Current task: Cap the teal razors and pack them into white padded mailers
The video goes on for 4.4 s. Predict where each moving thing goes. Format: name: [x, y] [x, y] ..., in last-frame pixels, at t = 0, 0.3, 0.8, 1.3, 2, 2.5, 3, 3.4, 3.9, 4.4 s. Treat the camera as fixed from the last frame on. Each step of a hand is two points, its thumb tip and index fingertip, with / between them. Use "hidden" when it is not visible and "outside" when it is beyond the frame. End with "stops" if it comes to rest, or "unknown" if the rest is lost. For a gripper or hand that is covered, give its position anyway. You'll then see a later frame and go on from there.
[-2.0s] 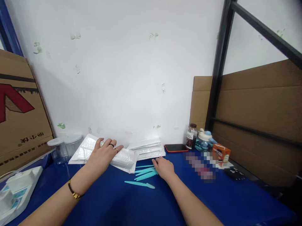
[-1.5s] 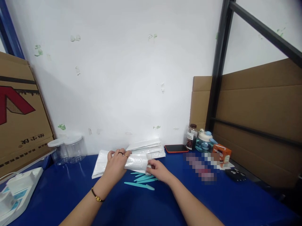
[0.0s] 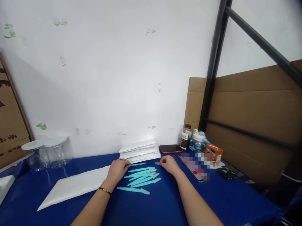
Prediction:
teal razor: hidden hidden hidden [141, 173] [142, 169] [136, 167] hidden hidden hidden hidden
teal razor: hidden hidden hidden hidden hidden [141, 175] [142, 173] [135, 168] hidden hidden
left hand: [128, 165]/[130, 166] [132, 169]/[133, 169] [130, 167]/[131, 170] [131, 169]/[130, 170] [136, 173]/[134, 174] [127, 166]/[128, 167] [134, 174]/[134, 175] [127, 170]/[127, 168] [129, 171]/[127, 174] [134, 182]/[133, 181]
right hand: [162, 163]/[161, 164] [154, 167]/[153, 167] [154, 168]/[155, 168] [153, 172]/[154, 170] [152, 169]/[153, 170] [158, 166]/[159, 165] [152, 173]/[152, 172] [156, 167]/[156, 166] [157, 167]/[158, 168] [147, 182]/[148, 180]

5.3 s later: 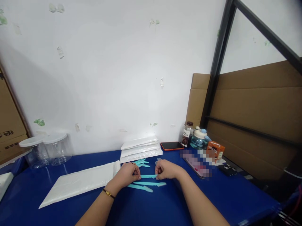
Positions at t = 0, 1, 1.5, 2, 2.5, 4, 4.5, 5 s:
teal razor: [137, 186] [137, 186] [137, 186] [137, 187] [142, 176] [141, 185] stops
teal razor: [150, 183] [145, 171] [145, 169] hidden hidden hidden hidden hidden
left hand: [141, 178]/[139, 178] [138, 174]/[136, 175] [134, 167]/[133, 170] [136, 185]/[136, 178] [139, 175]/[138, 176] [140, 182]/[138, 181] [135, 171]/[135, 172] [134, 175]/[137, 178]
right hand: [157, 180]/[157, 178] [158, 176]/[159, 173] [158, 171]/[158, 170] [154, 177]/[156, 176] [149, 176]/[149, 176] [154, 177]/[152, 177] [163, 172]/[160, 172] [160, 174]/[157, 174]

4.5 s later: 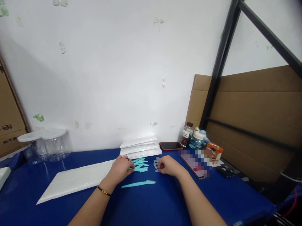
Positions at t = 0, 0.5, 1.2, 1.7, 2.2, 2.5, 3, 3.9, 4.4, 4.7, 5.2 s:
teal razor: [139, 170] [141, 175] [143, 179] [140, 181] [140, 181] [140, 181] [140, 181] [140, 181] [140, 181] [140, 181] hidden
teal razor: hidden hidden hidden hidden hidden [136, 168] [140, 171] [139, 174] hidden hidden hidden
teal razor: hidden hidden hidden hidden hidden hidden hidden [138, 168] [140, 170] [141, 171] [142, 172]
clear razor cap: hidden hidden hidden hidden hidden [154, 164] [149, 169] hidden hidden hidden hidden
clear razor cap: hidden hidden hidden hidden hidden hidden hidden [157, 164] [153, 168] [149, 169] [149, 171]
left hand: [134, 170]/[134, 171] [133, 173]/[135, 176] [139, 178]/[141, 181] [134, 172]/[135, 176] [138, 175]/[139, 180] [134, 171]/[133, 168] [135, 170]/[134, 175] [131, 170]/[131, 169] [133, 170]/[135, 172] [135, 172]/[137, 173] [136, 174]/[138, 175]
right hand: [162, 172]/[159, 171] [158, 173]/[156, 173] [153, 176]/[151, 177] [162, 168]/[159, 170] [154, 174]/[151, 176] [157, 159]/[155, 162] [154, 170]/[151, 170] [160, 165]/[158, 165] [156, 170]/[154, 169] [153, 170]/[150, 170] [151, 172]/[148, 171]

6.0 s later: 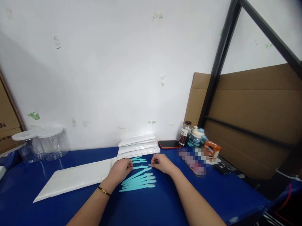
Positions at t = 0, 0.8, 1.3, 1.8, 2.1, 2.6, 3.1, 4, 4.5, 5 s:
teal razor: hidden [137, 162] [138, 166] [138, 166] [140, 168] [140, 171] hidden hidden hidden hidden
teal razor: hidden hidden [137, 159] [137, 159] [137, 159] [137, 159] [142, 163] stops
clear razor cap: hidden hidden [153, 165] [150, 167] [147, 168] hidden hidden hidden hidden hidden
clear razor cap: hidden hidden hidden hidden hidden [157, 155] [152, 163] [150, 162] hidden hidden
clear razor cap: hidden hidden hidden hidden hidden hidden hidden hidden [157, 155] [155, 161]
left hand: [131, 168]/[131, 169] [131, 164]/[134, 161] [130, 166]/[131, 166] [130, 167]/[130, 168] [133, 168]/[134, 170] [132, 163]/[136, 160] [135, 165]/[142, 163] [134, 166]/[142, 163] [134, 169]/[143, 167] [134, 167]/[140, 166]
right hand: [153, 166]/[152, 165] [159, 155]/[158, 156] [154, 164]/[153, 165] [152, 170]/[152, 168] [148, 170]/[148, 169] [163, 155]/[159, 153] [155, 165]/[154, 165] [151, 164]/[150, 164] [159, 156]/[156, 155] [158, 157]/[155, 159]

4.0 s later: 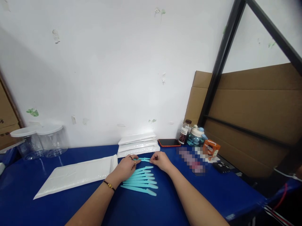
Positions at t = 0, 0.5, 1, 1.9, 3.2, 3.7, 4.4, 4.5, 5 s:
white padded mailer: [77, 174] [77, 174] [77, 174] [77, 174] [77, 174] [79, 180] [119, 164] [118, 168] [117, 180]
bunch of teal razors: [140, 180] [140, 180] [140, 180] [140, 180] [154, 156] [155, 158] [151, 117] [148, 117] [121, 143]
clear razor cap: hidden [156, 153] [155, 159] [150, 162] hidden hidden hidden hidden hidden
left hand: [134, 164]/[142, 161] [134, 167]/[143, 165] [134, 165]/[139, 164] [135, 167]/[141, 165] [157, 163]/[159, 153] [90, 193]/[100, 156] [128, 155]/[121, 142] [129, 156]/[121, 144] [129, 160]/[120, 148]
right hand: [151, 162]/[150, 162] [159, 154]/[156, 153] [158, 156]/[155, 157] [152, 162]/[150, 161] [146, 157]/[143, 151] [148, 154]/[146, 154] [147, 103]/[140, 109] [147, 100]/[139, 107] [114, 137]/[113, 138]

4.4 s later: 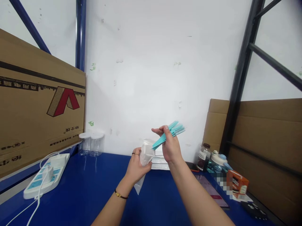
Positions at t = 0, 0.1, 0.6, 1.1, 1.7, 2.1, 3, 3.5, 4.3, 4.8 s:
white padded mailer: [144, 164] [143, 167] [142, 175] [143, 172] [158, 209] [150, 214] [149, 210] [157, 186] [160, 151] [161, 149]
bunch of teal razors: [168, 135] [166, 135] [150, 148] hidden hidden hidden hidden hidden hidden hidden
left hand: [149, 162]/[145, 151] [149, 163]/[145, 153] [149, 166]/[144, 155] [150, 168]/[143, 154] [152, 200]/[164, 199] outside outside [141, 182]/[140, 183] [150, 169]/[152, 150] [151, 155]/[154, 150]
right hand: [166, 126]/[161, 129] [166, 124]/[161, 128] [144, 145]/[142, 146] [147, 146]/[144, 142] [177, 212]/[171, 215] outside outside [178, 186]/[176, 186] [174, 150]/[172, 150] [174, 157]/[172, 155]

